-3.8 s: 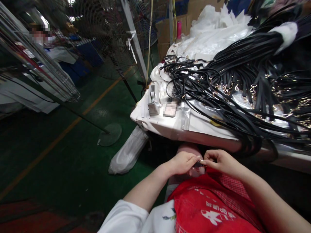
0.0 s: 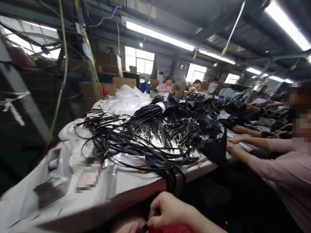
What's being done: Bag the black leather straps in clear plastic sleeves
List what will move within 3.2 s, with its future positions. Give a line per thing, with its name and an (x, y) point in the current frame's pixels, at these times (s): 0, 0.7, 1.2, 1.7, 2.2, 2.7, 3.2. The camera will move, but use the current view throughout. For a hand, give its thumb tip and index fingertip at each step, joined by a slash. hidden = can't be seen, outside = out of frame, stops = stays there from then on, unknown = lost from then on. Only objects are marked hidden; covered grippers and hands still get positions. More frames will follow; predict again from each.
black leather strap: (145, 228) (147, 210) (149, 195) (148, 162) (134, 153) (130, 150) (121, 134)
clear plastic sleeve: hidden hidden (141, 205) outside (69, 226) (73, 213) (76, 212)

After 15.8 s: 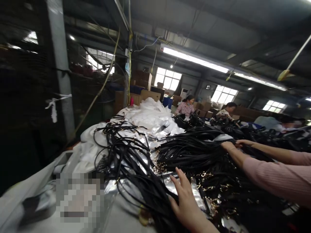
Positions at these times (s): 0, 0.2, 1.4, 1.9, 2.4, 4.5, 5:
right hand: (176, 196)/(170, 177) outside/(145, 226) (170, 226)/(168, 226) outside (159, 232)/(158, 217) unknown

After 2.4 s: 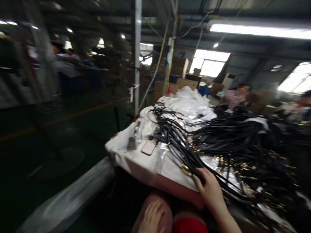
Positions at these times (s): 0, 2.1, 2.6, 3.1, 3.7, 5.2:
white wrapping tie: (258, 122) (258, 122) (258, 122) (279, 105) (270, 98) (260, 102)
pink thread snips: hidden hidden (242, 113) (255, 130) (260, 119) (247, 120)

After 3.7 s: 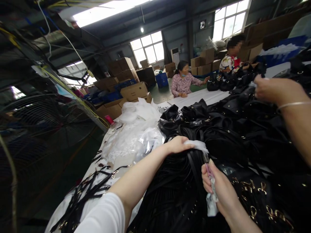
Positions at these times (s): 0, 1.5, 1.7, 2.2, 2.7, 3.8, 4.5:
white wrapping tie: (198, 145) (196, 153) (196, 154) (196, 155) (198, 156) (195, 152) (196, 152)
pink thread snips: (209, 170) (195, 164) (195, 167) (191, 166) (189, 165) (185, 172) (182, 167)
left hand: (195, 148)/(187, 149) (186, 152)/(186, 161) (185, 152)/(184, 158) (184, 153)/(186, 160) (186, 159)/(185, 168) (174, 159)/(175, 164) (175, 160)/(177, 165)
right hand: (209, 160)/(202, 172) (192, 153)/(191, 163) (194, 158)/(191, 169) (190, 158)/(188, 169) (186, 158)/(188, 167) (184, 162)/(182, 174) (179, 156)/(179, 168)

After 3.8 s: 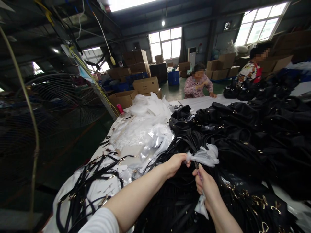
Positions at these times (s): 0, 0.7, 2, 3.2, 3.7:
white wrapping tie: (204, 156) (205, 156) hidden outside outside
pink thread snips: (199, 173) (196, 167) outside hidden hidden
right hand: (199, 163)/(194, 175) (195, 157)/(191, 168) outside outside unknown

